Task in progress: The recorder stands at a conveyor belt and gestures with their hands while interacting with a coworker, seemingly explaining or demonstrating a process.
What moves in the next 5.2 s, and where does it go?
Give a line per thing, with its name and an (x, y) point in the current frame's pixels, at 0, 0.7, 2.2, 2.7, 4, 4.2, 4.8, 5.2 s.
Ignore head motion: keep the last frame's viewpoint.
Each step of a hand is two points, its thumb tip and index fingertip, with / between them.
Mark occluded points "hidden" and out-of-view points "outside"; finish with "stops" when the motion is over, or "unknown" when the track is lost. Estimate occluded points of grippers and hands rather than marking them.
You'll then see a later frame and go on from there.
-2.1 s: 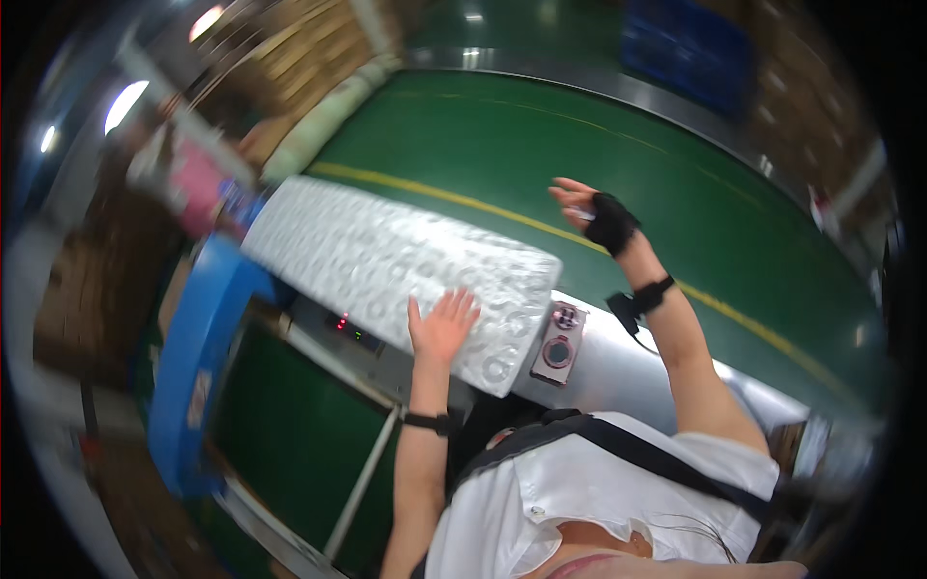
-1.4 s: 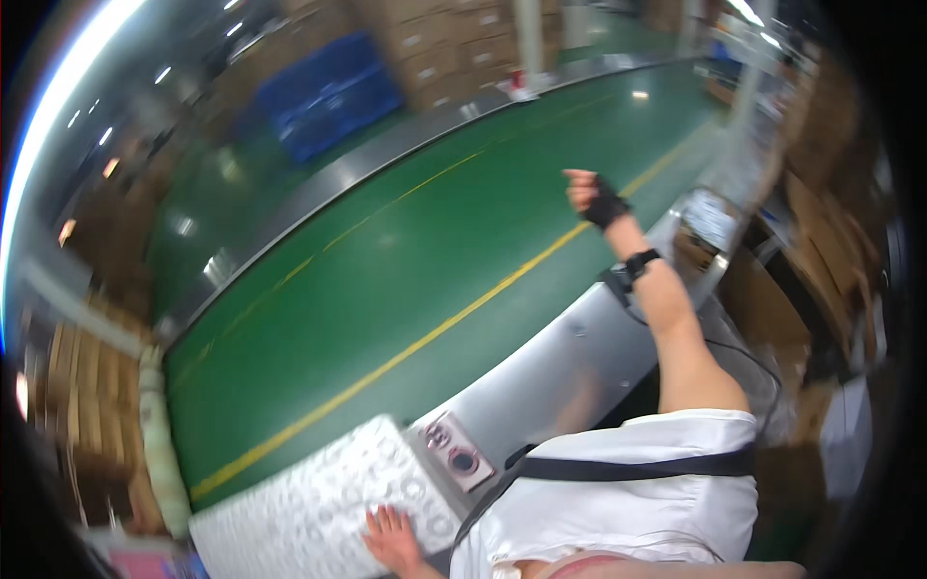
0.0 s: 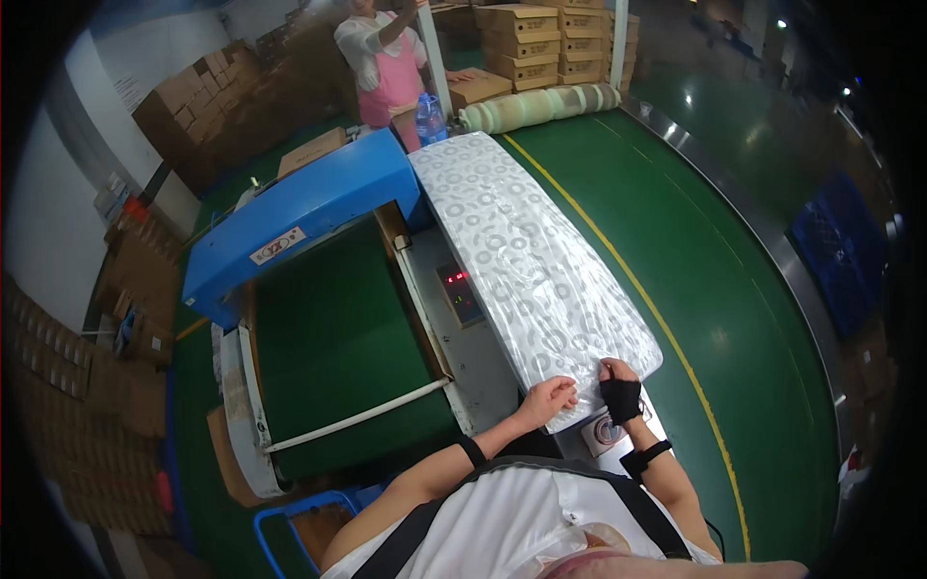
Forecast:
left hand: (569, 392)/(573, 387) (575, 374)/(569, 368) (514, 367)/(523, 370) (377, 342)/(437, 323) (439, 331)/(484, 334) (469, 309)/(523, 312) (499, 317)/(535, 325) (501, 317)/(524, 327)
right hand: (608, 367)/(608, 361) (831, 378)/(827, 356) (700, 375)/(698, 369) (640, 315)/(633, 291) (590, 340)/(580, 320) (598, 358)/(590, 334) (606, 377)/(599, 354) (612, 376)/(606, 355)

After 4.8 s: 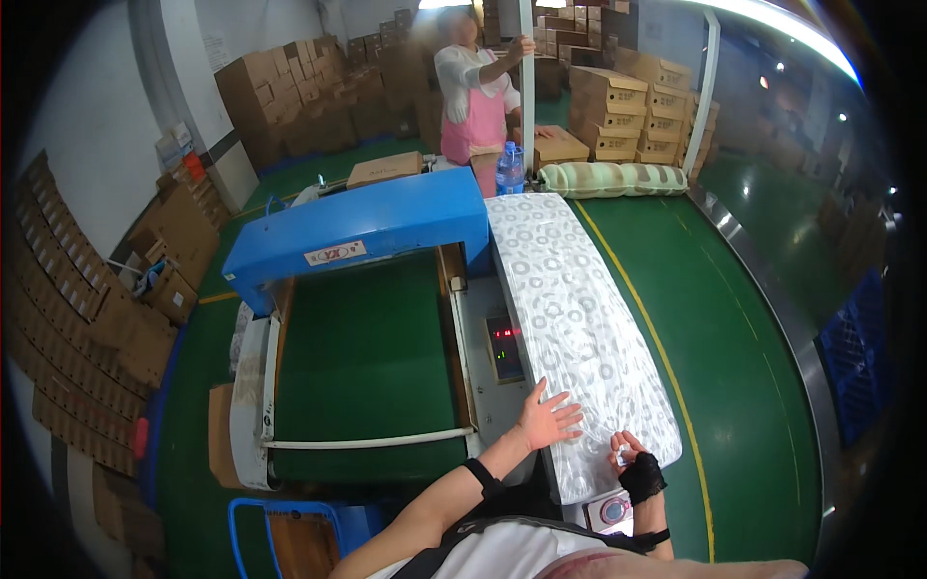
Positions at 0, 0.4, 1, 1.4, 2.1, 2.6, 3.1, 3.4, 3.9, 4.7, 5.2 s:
left hand: (547, 379)/(576, 394) (547, 379)/(564, 393) (524, 405)/(537, 417) (516, 459)/(524, 477) (529, 464)/(534, 453) (555, 455)/(587, 460) outside outside unknown
right hand: (629, 456)/(626, 433) (633, 457)/(632, 435) (648, 471)/(647, 453) (619, 492)/(613, 481) (599, 514)/(592, 504) (677, 539)/(673, 515) (576, 533)/(568, 516) (572, 535)/(563, 518) (559, 536)/(546, 522) (635, 526)/(617, 508) (594, 461)/(587, 449)

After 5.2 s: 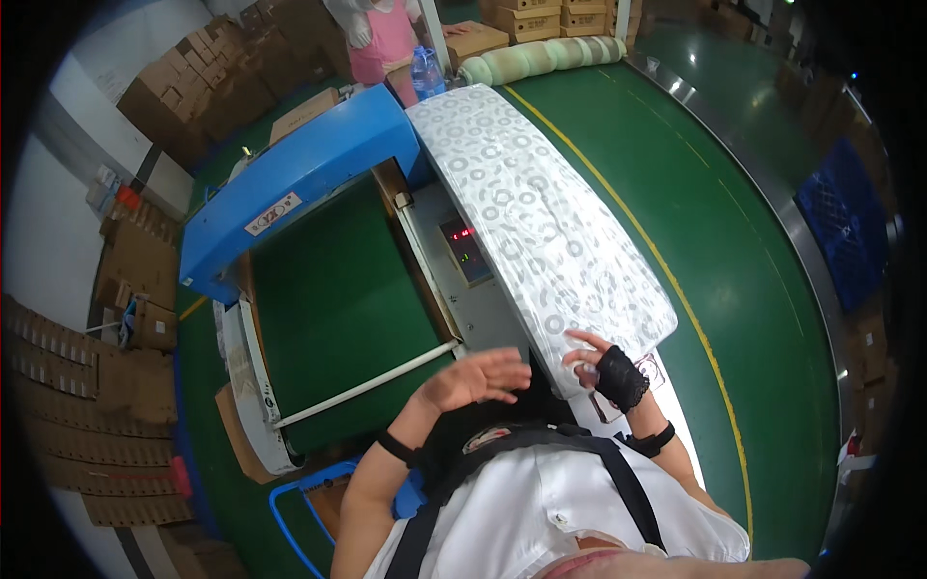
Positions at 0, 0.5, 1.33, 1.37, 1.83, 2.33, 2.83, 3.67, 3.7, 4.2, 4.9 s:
left hand: (490, 369)/(523, 367) (508, 426)/(505, 434) (519, 313)/(546, 325) (519, 303)/(550, 315) (499, 262)/(542, 267) (426, 255)/(487, 249) (427, 235)/(496, 222) (456, 188)/(518, 174) (463, 187)/(525, 175) (471, 284)/(502, 290) (543, 385)/(542, 395)
right hand: (584, 355)/(574, 342) (544, 416)/(534, 409) (621, 346)/(615, 328) (625, 344)/(618, 325) (659, 313)/(649, 310) (620, 301)/(612, 294) (514, 314)/(496, 271) (576, 295)/(572, 243) (570, 284)/(567, 232) (550, 347)/(538, 335) (570, 393)/(566, 387)

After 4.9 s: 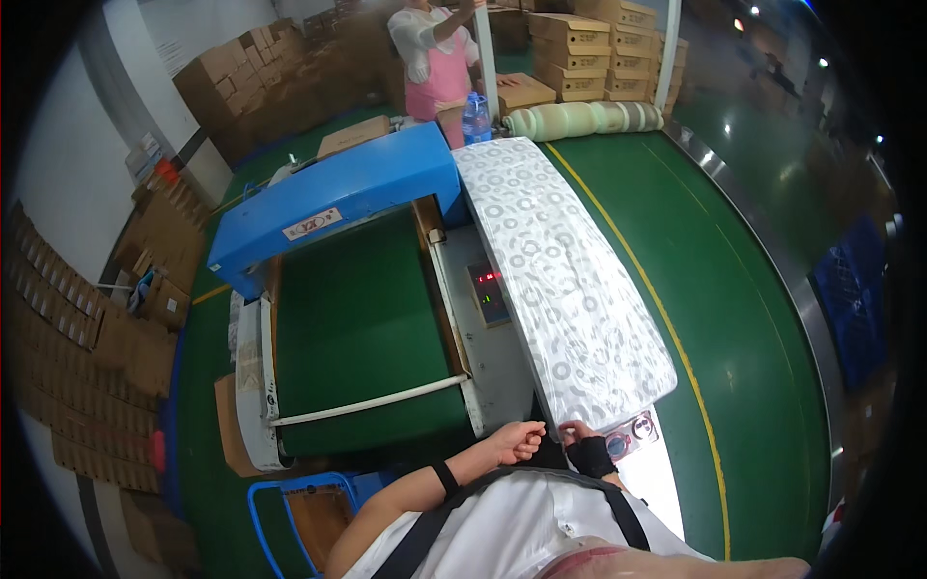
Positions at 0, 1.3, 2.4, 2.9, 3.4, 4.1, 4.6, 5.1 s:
left hand: (544, 423)/(541, 433) (559, 429)/(558, 446) (560, 484)/(547, 491) (579, 519)/(565, 521) (604, 522)/(596, 526) (469, 201)/(532, 207) (474, 303)/(516, 319) (504, 306)/(535, 331)
right hand: (568, 435)/(565, 428) (566, 440)/(569, 431) (549, 502)/(556, 487) (576, 538)/(584, 527) (607, 541)/(610, 525) (550, 295)/(551, 246) (548, 347)/(540, 338) (549, 345)/(545, 339)

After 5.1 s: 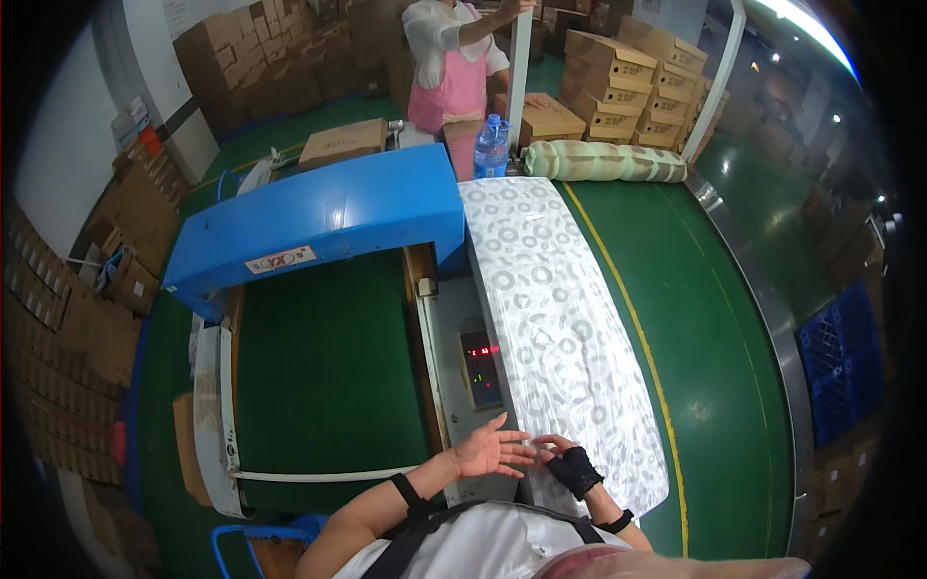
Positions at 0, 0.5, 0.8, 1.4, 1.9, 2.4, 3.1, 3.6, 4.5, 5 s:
left hand: (502, 411)/(532, 436) (468, 311)/(527, 321) (514, 386)/(542, 398) (515, 390)/(538, 398) (515, 389)/(538, 398) (517, 393)/(539, 402) (516, 391)/(538, 399) (518, 393)/(539, 401) (512, 460)/(524, 470) (568, 564)/(570, 573)
right hand: (545, 453)/(540, 442) (565, 395)/(559, 378) (552, 427)/(547, 423) (549, 424)/(546, 421) (548, 422)/(545, 419) (550, 428)/(547, 425) (550, 425)/(547, 423) (551, 426)/(548, 422) (562, 492)/(559, 482) unknown

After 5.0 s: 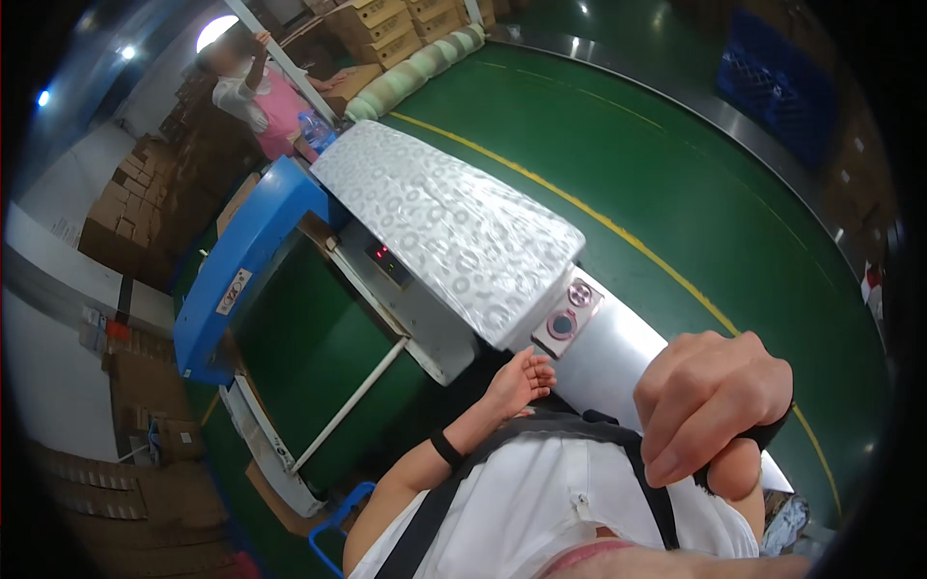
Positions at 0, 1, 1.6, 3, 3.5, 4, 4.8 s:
left hand: (532, 349)/(548, 361) (551, 367)/(564, 377) (511, 344)/(527, 350) (488, 379)/(490, 351) (212, 318)/(278, 237) (480, 453)/(516, 419) (496, 434)/(507, 422)

